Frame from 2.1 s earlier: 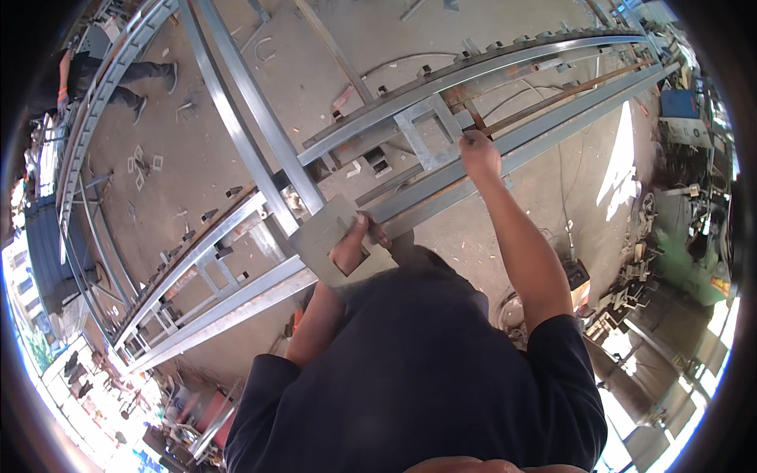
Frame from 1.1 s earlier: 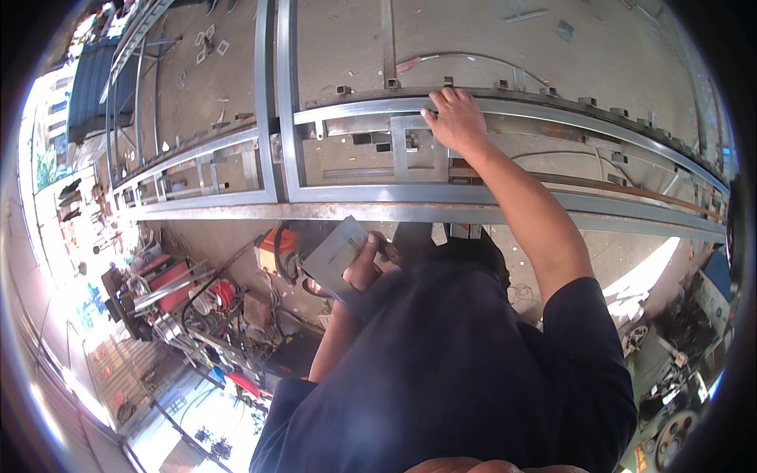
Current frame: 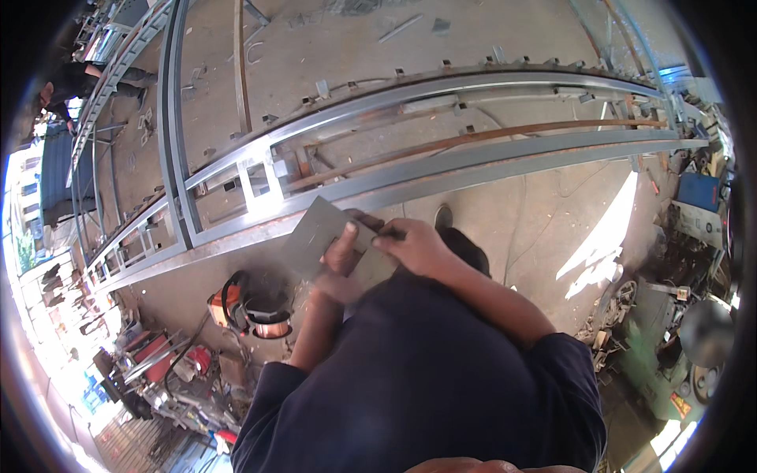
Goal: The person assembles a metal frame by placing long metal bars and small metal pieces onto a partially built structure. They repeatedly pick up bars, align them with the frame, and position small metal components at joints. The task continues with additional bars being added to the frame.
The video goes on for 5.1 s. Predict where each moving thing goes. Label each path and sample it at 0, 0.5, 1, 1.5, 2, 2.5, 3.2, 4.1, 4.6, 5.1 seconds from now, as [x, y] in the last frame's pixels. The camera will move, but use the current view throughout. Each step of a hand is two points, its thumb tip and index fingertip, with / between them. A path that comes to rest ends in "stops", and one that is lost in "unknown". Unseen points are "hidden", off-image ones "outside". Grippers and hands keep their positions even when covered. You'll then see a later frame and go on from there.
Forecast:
stack of square metal plates: [329, 246] [414, 221] [379, 220] [364, 201] [364, 188] [363, 191] [477, 159] [554, 142] [542, 144] [546, 141]
left hand: [353, 222]/[366, 214] [455, 198]/[449, 190] [400, 184]/[405, 189] [382, 163]/[389, 176] [383, 150]/[388, 162] [381, 153]/[388, 164] [494, 134]/[496, 132] [562, 120]/[565, 125] [547, 116]/[550, 124] [553, 114]/[559, 124]
right hand: [376, 244]/[384, 236] [450, 216]/[458, 195] [458, 131]/[459, 130] [434, 156]/[432, 133] [439, 146]/[444, 141] [445, 144]/[451, 140] [512, 154]/[504, 139] [588, 114]/[581, 115] [576, 123]/[579, 120] [572, 123]/[578, 119]

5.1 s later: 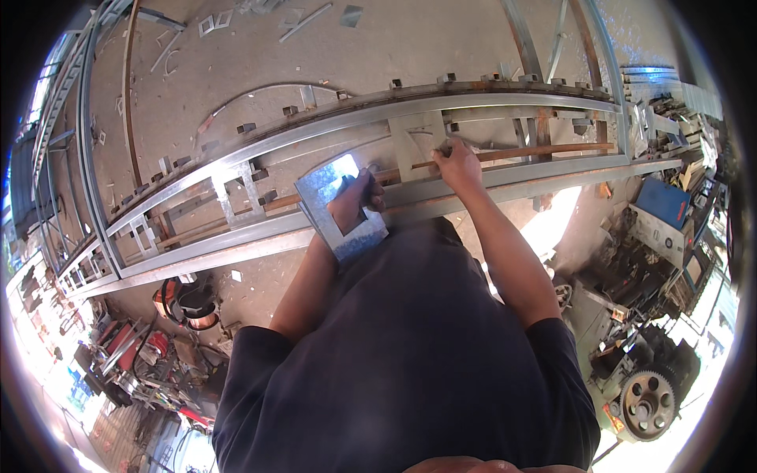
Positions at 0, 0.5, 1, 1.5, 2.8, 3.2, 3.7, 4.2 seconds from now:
square metal plate with cutout: hidden hidden [525, 161] [562, 128] [556, 125] [575, 131] stops
stack of square metal plates: [342, 208] [393, 190] [519, 208] [545, 225] [557, 215] [599, 193] [656, 156] [643, 120]
left hand: [363, 169]/[373, 179] [408, 156]/[411, 152] [497, 177]/[493, 182] [517, 186]/[516, 197] [528, 183]/[527, 193] [562, 157]/[563, 168] [612, 173]/[606, 154] [549, 222]/[534, 220]
right hand: [433, 153]/[449, 145] [403, 199]/[402, 182] [539, 176]/[529, 170] [568, 138]/[572, 136] [564, 133]/[571, 128] [566, 176]/[555, 166] [642, 159]/[633, 154] [640, 123]/[641, 120]

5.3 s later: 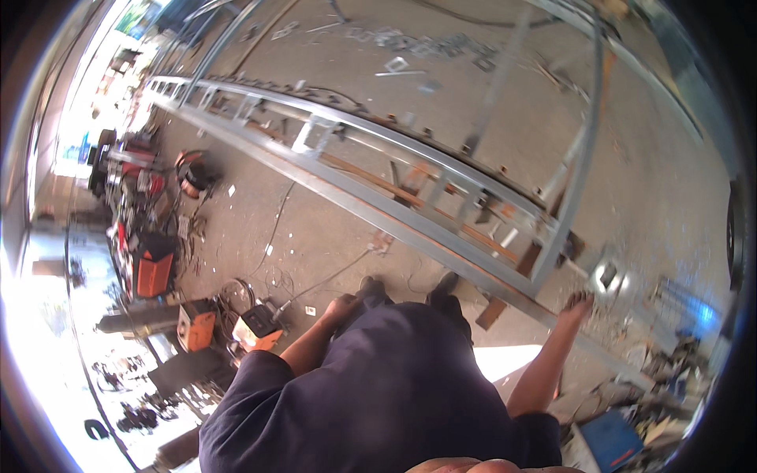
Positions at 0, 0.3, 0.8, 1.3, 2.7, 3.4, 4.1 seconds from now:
left hand: [360, 302]/[355, 301] [343, 304]/[343, 306] [303, 304]/[308, 305] [268, 289]/[272, 294] [185, 191]/[190, 198] [174, 168]/[178, 173] [156, 143]/[159, 146]
right hand: [592, 292]/[586, 288] [500, 251]/[497, 250] [321, 219]/[323, 216] [254, 194]/[259, 193] [181, 127]/[185, 128] [167, 115]/[171, 115] [158, 98]/[159, 100]

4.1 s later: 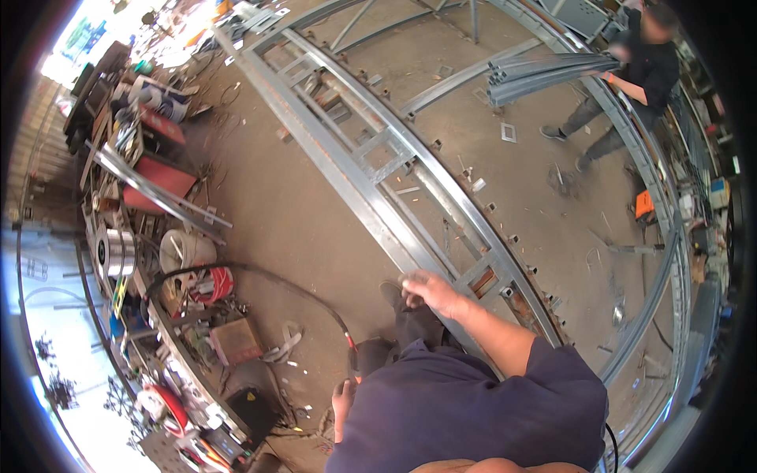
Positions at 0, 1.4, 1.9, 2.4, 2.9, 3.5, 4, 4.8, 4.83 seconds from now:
left hand: [347, 381]/[349, 380] [558, 89]/[556, 65] [437, 205]/[438, 192] [347, 198]/[349, 190] [334, 197]/[335, 194] [338, 204]/[337, 201] [312, 213]/[311, 212] [201, 245]/[210, 247] [195, 248]/[205, 250]
right hand: [408, 282]/[404, 279] [555, 192]/[560, 198] [476, 216]/[490, 212] [417, 178]/[434, 171] [402, 161]/[415, 153] [401, 160]/[411, 151] [405, 130]/[421, 125] [248, 182]/[251, 169] [239, 190]/[242, 176]

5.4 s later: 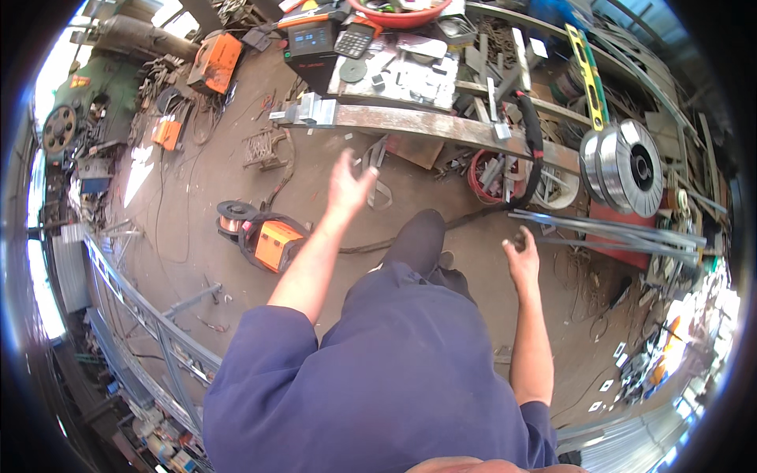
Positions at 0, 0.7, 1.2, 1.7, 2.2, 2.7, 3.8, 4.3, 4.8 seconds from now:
short square tube offcut: hidden hidden [358, 102] [396, 85] [391, 140] [285, 256] [166, 347] stops
square steel tube piece: [307, 111] [299, 116] [323, 121] [337, 116] [316, 208] [268, 325] [185, 375] [176, 367] [178, 371]
square steel tube piece: [326, 112] [326, 112] [326, 112] [349, 106] [327, 187] [265, 308] [184, 367] [176, 361] [178, 365]
left hand: [374, 172]/[348, 149] [313, 129]/[299, 132] [329, 130]/[335, 138] [346, 132]/[351, 135] [331, 217]/[334, 211] [282, 316]/[287, 308] [189, 369]/[200, 364] [177, 363]/[189, 357] [180, 365]/[190, 360]
right hand: [505, 244]/[522, 228] [490, 147]/[502, 130] [349, 105]/[358, 97] [404, 74]/[396, 83] [403, 129]/[381, 137] [284, 264]/[284, 244] [168, 349]/[164, 348] [171, 346]/[170, 350] [171, 345]/[171, 349]

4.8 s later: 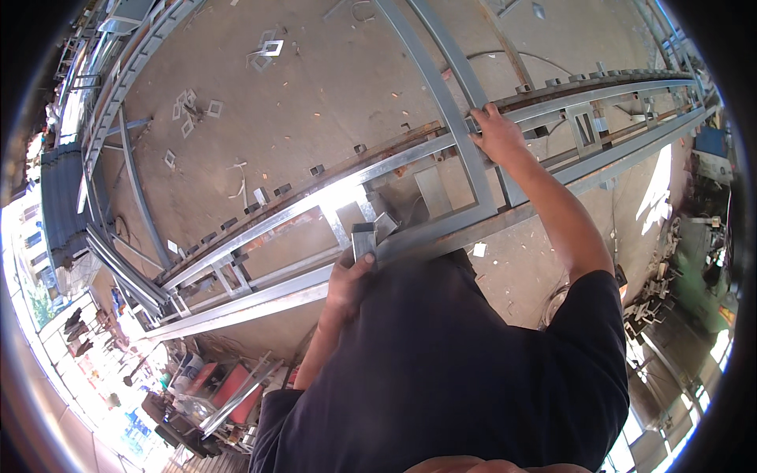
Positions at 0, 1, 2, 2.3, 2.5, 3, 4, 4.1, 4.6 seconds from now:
square steel tube piece: [364, 242] [421, 235] [474, 191] [487, 188] [473, 194] [457, 189] [405, 158] [410, 154] [437, 143]
square steel tube piece: [384, 226] [435, 215] [485, 160] [489, 145] [500, 92] [486, 112] [509, 148] [509, 148] [519, 165]
left hand: [369, 257]/[370, 244] [434, 248]/[426, 236] [487, 205]/[471, 181] [500, 206]/[483, 180] [483, 208]/[471, 185] [463, 198]/[460, 183] [421, 169]/[391, 138] [426, 160]/[398, 128] [483, 139]/[471, 125]
right hand: [473, 139]/[474, 114] [478, 135]/[466, 116] [496, 165]/[485, 141] [491, 151]/[496, 122] [490, 107]/[510, 69] [480, 120]/[492, 89] [507, 149]/[508, 139] [510, 149]/[507, 142] [526, 165]/[513, 164]

